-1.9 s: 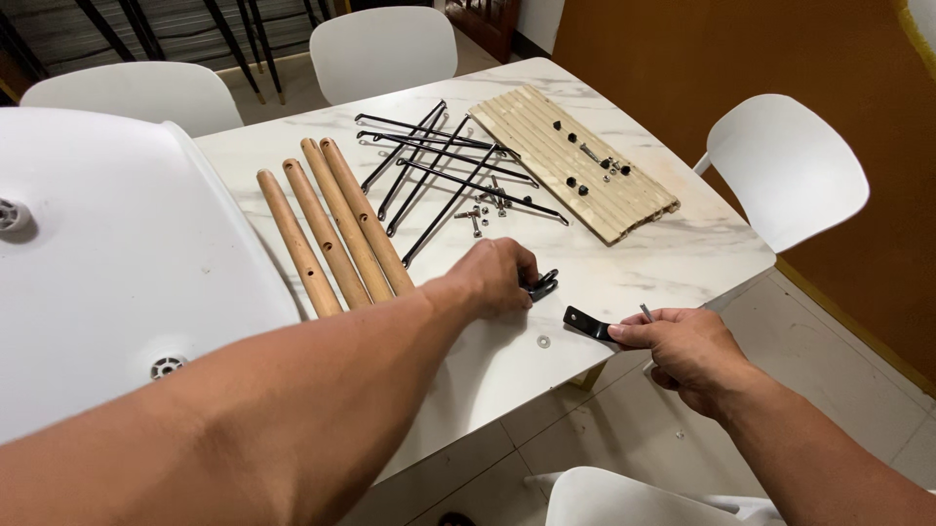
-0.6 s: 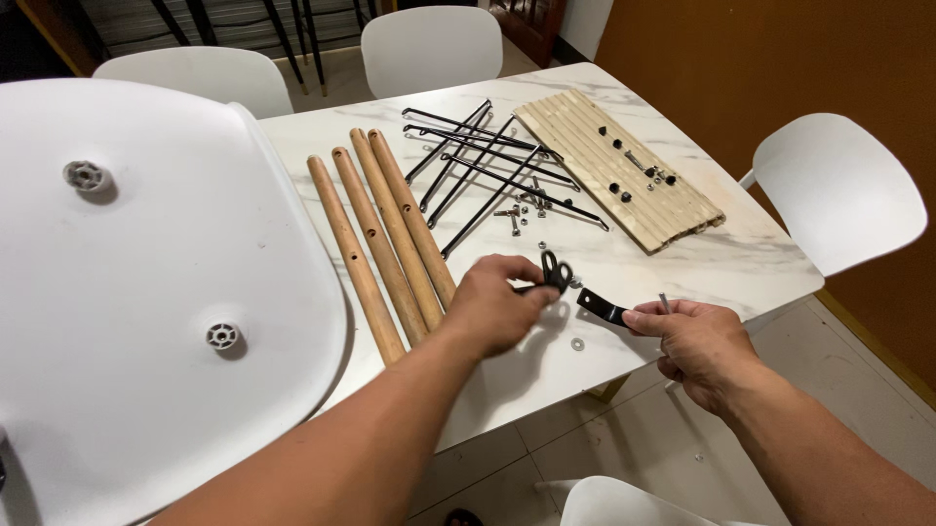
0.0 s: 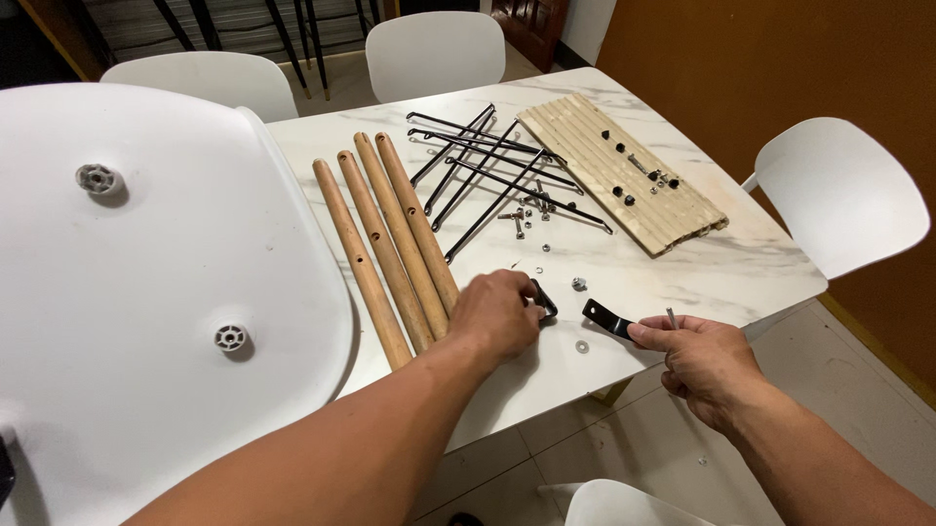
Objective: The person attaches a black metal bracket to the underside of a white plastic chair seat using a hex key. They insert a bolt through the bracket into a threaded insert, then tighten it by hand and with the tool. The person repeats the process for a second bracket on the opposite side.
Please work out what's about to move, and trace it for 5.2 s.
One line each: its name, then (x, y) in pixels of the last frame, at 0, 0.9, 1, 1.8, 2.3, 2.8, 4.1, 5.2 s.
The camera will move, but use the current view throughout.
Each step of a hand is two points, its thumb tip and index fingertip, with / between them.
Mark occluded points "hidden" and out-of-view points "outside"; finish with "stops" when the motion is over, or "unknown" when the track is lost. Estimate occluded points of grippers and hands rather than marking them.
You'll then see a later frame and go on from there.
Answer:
black angled metal bracket: (608, 320) (587, 284) (584, 279) (664, 259) (584, 280) (578, 252) (536, 300) (227, 463)
black angled metal bracket: (541, 298) (484, 263) (484, 255) (542, 297) hidden hidden hidden (470, 319)
silver hex key: (671, 317) (657, 286) (655, 280) (680, 330) (636, 332) (700, 255) (649, 298) (285, 481)
silver bolt with washer: hidden hidden hidden (655, 289) (589, 293) (595, 264) (556, 310) hidden
left hand: (539, 314)/(536, 313) (472, 262)/(487, 254) (473, 260)/(488, 251) (527, 298)/(534, 289) (583, 261)/(580, 278) (575, 249)/(579, 260) (524, 302)/(558, 304) (229, 455)/(278, 454)
right hand: (634, 333)/(639, 338) (616, 297)/(617, 295) (613, 288)/(613, 286) (667, 283)/(643, 276) (604, 281)/(588, 305) (617, 253)/(589, 255) (600, 313)/(609, 313) (230, 488)/(221, 455)

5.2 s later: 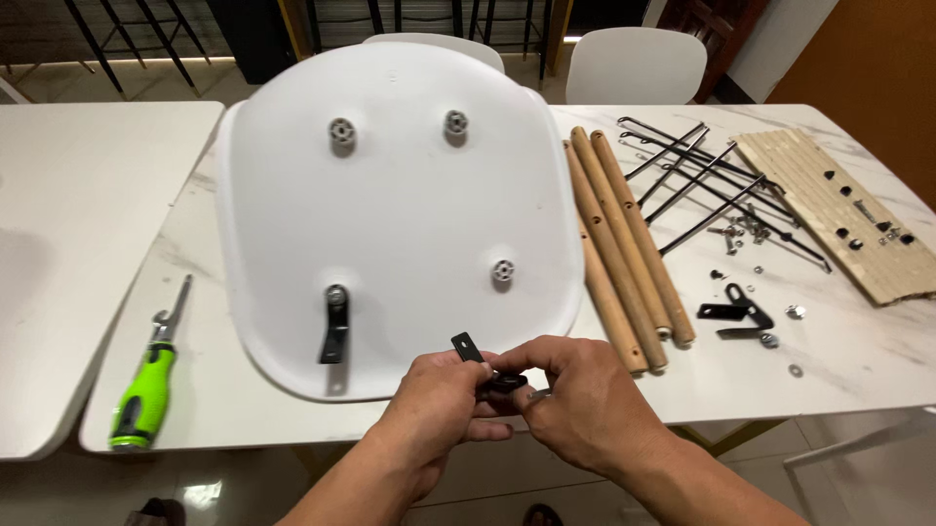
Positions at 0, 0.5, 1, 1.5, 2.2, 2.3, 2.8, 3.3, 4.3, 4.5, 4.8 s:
black angled metal bracket: (484, 368) (487, 341) (507, 328) (504, 298) (482, 281) (480, 279) (459, 314) (441, 332) (398, 161) (439, 133) (525, 268)
silver hex key: (543, 393) (555, 385) (567, 376) (568, 356) (559, 321) (557, 320) (552, 290) (492, 330) (561, 293) (574, 287) (592, 277)
left hand: (482, 363)/(511, 375) (391, 353)/(367, 380) (380, 361)/(348, 330) (366, 345)/(341, 332) (381, 354)/(364, 362) (382, 355)/(364, 361) (422, 372)/(409, 364) (437, 368)/(441, 378) (333, 302)/(319, 294) (341, 308)/(323, 292) (366, 322)/(349, 288)
right hand: (501, 386)/(485, 360) (514, 332)/(507, 352) (551, 314)/(530, 350) (549, 296)/(543, 327) (524, 258)/(530, 288) (524, 257)/(530, 287) (489, 296)/(493, 317) (435, 346)/(448, 360) (410, 187)/(412, 181) (435, 153)/(435, 142) (540, 278)/(532, 279)

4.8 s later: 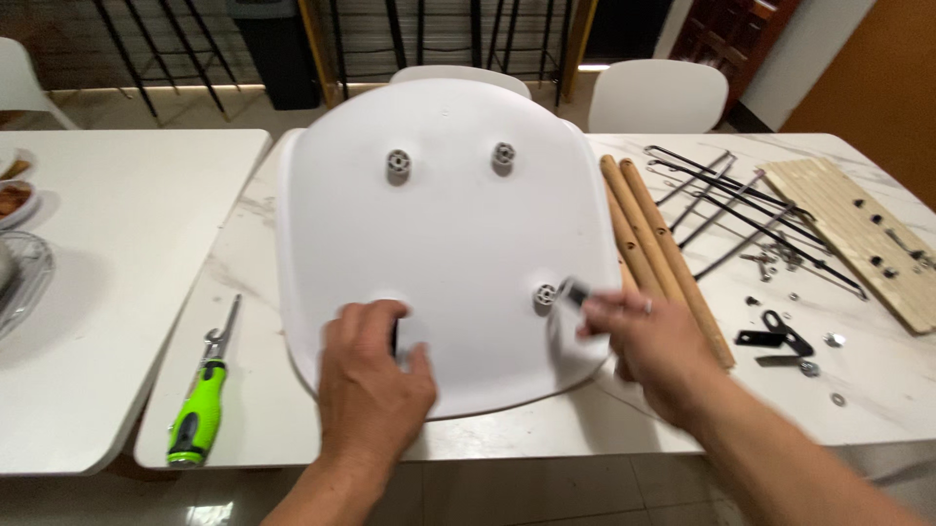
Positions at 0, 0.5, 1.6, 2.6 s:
black angled metal bracket: (575, 295) (586, 384) (551, 307) (551, 319)
silver hex key: (646, 305) (664, 372) (623, 317) (616, 336)
left hand: (422, 350)/(404, 315) (568, 370)/(557, 365) (530, 278)/(541, 302) (541, 301)/(546, 325)
right hand: (592, 306)/(581, 306) (602, 365)/(593, 384) (576, 316)/(572, 340) (577, 345)/(576, 367)

